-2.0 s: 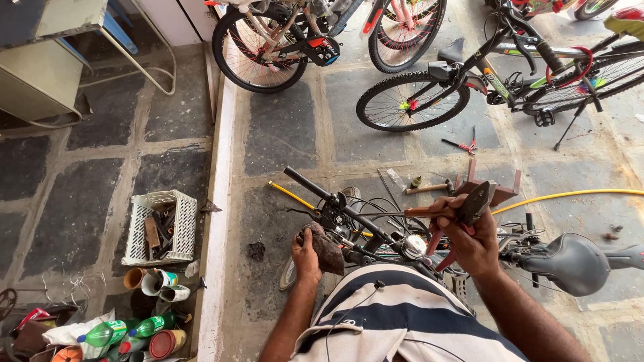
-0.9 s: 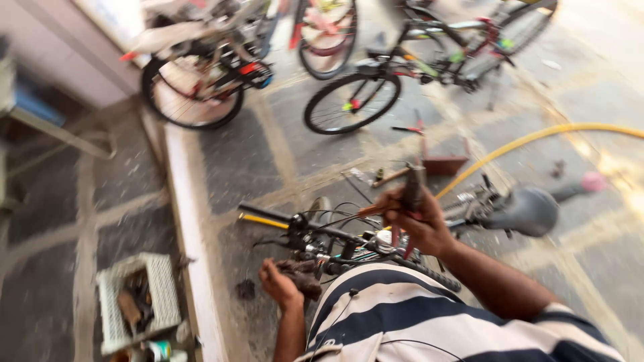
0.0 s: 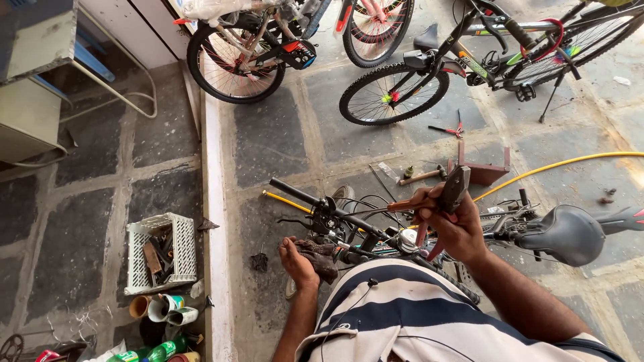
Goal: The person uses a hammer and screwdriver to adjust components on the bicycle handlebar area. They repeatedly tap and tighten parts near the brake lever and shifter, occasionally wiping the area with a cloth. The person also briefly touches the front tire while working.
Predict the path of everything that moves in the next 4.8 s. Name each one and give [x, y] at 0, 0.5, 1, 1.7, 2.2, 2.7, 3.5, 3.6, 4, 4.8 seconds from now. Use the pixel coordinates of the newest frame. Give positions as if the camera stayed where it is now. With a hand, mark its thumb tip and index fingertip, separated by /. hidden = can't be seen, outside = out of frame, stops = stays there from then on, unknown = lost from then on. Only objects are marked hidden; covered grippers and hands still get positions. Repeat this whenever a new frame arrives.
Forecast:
left hand: [284, 240]/[294, 238] [283, 240]/[295, 238] [283, 239]/[294, 238] [282, 241]/[294, 239] [281, 241]/[293, 239] [281, 241]/[292, 240] [285, 240]/[289, 242] [285, 240]/[289, 242] [286, 241]/[289, 242] [303, 246]/[299, 243]

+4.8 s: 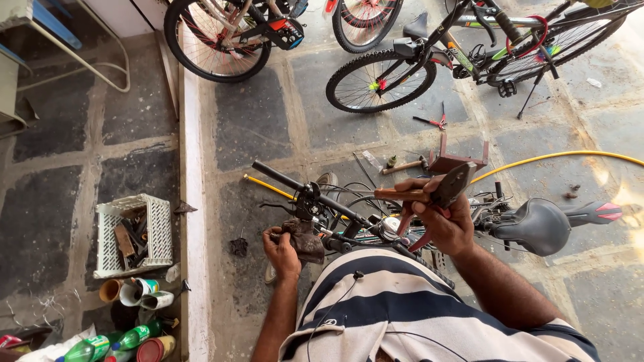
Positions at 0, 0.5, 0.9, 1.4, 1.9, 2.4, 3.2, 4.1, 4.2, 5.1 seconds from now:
red-handled pliers: [440, 201] [444, 196] [422, 193] [407, 186] [408, 186] [405, 186] [382, 189] [409, 191] [398, 195] [484, 171]
wooden-handled screwdriver: [384, 194] [396, 181] [378, 190] [365, 189] [367, 188] [364, 188] [347, 196] [341, 193] [339, 195] [352, 188]
dirty brown cloth: [304, 240] [299, 234] [308, 232] [313, 224] hidden hidden hidden hidden hidden hidden
left hand: [285, 231]/[281, 228] [292, 230]/[282, 224] [306, 222]/[291, 207] [329, 214]/[309, 200] [329, 213]/[318, 203] [328, 212]/[318, 204] [325, 212]/[322, 205] stops
right hand: [421, 205]/[425, 188] [432, 187]/[437, 174] [411, 185]/[410, 177] [394, 180]/[396, 174] [397, 182]/[398, 176] [393, 180]/[395, 175] [386, 183]/[368, 185] [395, 208]/[398, 179] [387, 212]/[389, 182] [411, 180]/[407, 157]

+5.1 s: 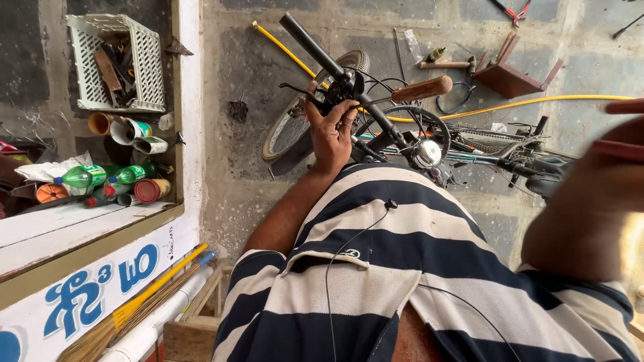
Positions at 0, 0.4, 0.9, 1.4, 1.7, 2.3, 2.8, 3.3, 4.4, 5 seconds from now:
red-handled pliers: [622, 141] [487, 77] [498, 86] [482, 99] [477, 98] [456, 119] [443, 125] [441, 129] [315, 183] [360, 147]
wooden-handled screwdriver: [402, 95] [407, 100] [420, 98] [411, 105] [405, 106] [392, 121] [383, 128] [382, 130] hidden hidden
left hand: [356, 112]/[355, 104] [356, 109]/[356, 101] [358, 118]/[330, 100] [360, 117]/[349, 97] [364, 113]/[349, 96] [365, 112]/[351, 101] [368, 112]/[356, 101] [369, 111]/[357, 102] [365, 101]/[359, 89] [361, 120]/[350, 100]
right hand: [497, 114]/[514, 81] [452, 102]/[494, 54] [450, 105]/[483, 69] [439, 115]/[474, 79] [431, 118]/[466, 77] [414, 129]/[438, 95] [406, 138]/[425, 106] [406, 140]/[424, 108] [338, 183]/[326, 159] [319, 215]/[307, 160]

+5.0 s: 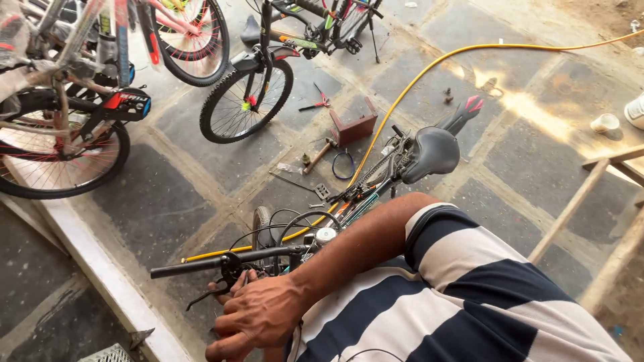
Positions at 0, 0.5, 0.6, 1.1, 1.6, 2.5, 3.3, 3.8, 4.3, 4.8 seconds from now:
red-handled pliers: [259, 296] [267, 257] [258, 233] [249, 242] [242, 256] [244, 269] [248, 271] [248, 277] [252, 292] [245, 277]
wooden-handled screwdriver: hidden hidden [243, 262] [238, 273] [233, 285] [235, 294] [237, 296] [237, 299] [247, 270] [254, 251]
left hand: [266, 265]/[246, 264] [263, 262]/[236, 263] [261, 263]/[237, 265] [257, 256]/[239, 264] [255, 257]/[241, 263] [260, 254]/[246, 253] [256, 256]/[245, 257] [255, 256]/[244, 256] [256, 255]/[246, 255] [252, 261]/[242, 261]
right hand: outside/[213, 354] [274, 271]/[263, 267] [263, 253]/[239, 243] [255, 254]/[235, 241] [244, 267]/[221, 262] [241, 280]/[224, 279] [248, 277]/[226, 283] [249, 280]/[226, 291] [255, 294]/[229, 291] [228, 306]/[222, 326]

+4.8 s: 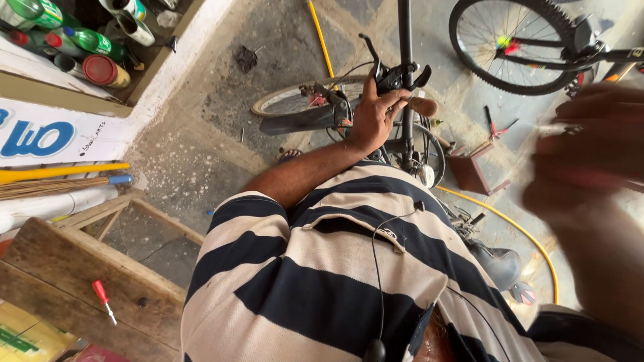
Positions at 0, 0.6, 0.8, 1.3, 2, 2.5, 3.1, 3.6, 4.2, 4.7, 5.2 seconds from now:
red-handled pliers: [584, 151] [433, 93] [502, 97] [508, 105] [504, 114] [512, 134] [513, 136] [510, 146] [508, 149] [530, 158] [527, 136]
wooden-handled screwdriver: [419, 105] [420, 98] [450, 102] [450, 102] [447, 104] [452, 114] [454, 116] [453, 120] [454, 120] [456, 120] [445, 115]
left hand: [404, 103]/[406, 93] [405, 104]/[407, 90] [411, 108]/[403, 84] [409, 102]/[399, 78] [409, 100]/[403, 83] [410, 104]/[403, 85] [410, 104]/[411, 89] stops
right hand: [479, 117]/[486, 121] [419, 112]/[436, 82] [464, 104]/[491, 82] [467, 109]/[498, 88] [461, 114]/[489, 96] [466, 126]/[496, 109] [465, 127]/[494, 110] [463, 133]/[495, 115] [461, 132]/[493, 117] [497, 149]/[535, 127] [493, 141]/[531, 121]

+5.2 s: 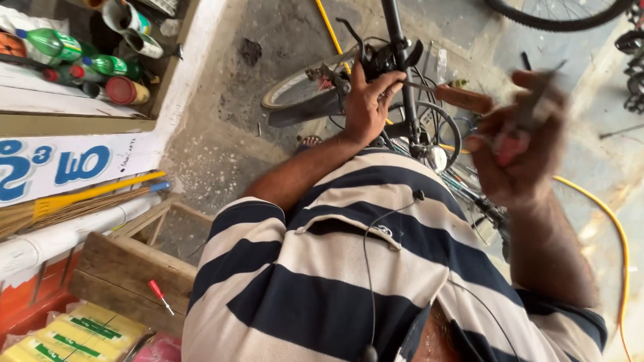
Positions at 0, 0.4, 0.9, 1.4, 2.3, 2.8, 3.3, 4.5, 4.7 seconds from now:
red-handled pliers: [525, 121] [494, 103] [541, 134] [474, 175] [424, 121] [385, 135] hidden [304, 71] [322, 77]
wooden-handled screwdriver: [445, 94] [436, 94] [467, 104] [447, 135] [374, 83] [384, 71] hidden [428, 142] [419, 154]
dirty brown cloth: hidden hidden hidden hidden hidden [348, 138] hidden [276, 78] [297, 83]
left hand: [400, 84]/[401, 74] [400, 88]/[402, 76] [398, 90]/[354, 46] [370, 115]/[374, 93] [373, 107]/[371, 115] [385, 101]/[386, 116] [405, 176]/[403, 159] [292, 29]/[298, 13] [323, 53]/[327, 44]
right hand: [487, 129]/[528, 103] [450, 109]/[488, 90] [483, 127]/[537, 108] [468, 159]/[465, 131] [399, 125]/[450, 108] [367, 152]/[398, 102] [431, 198]/[425, 160] [415, 174]/[418, 180] [407, 187]/[420, 181]

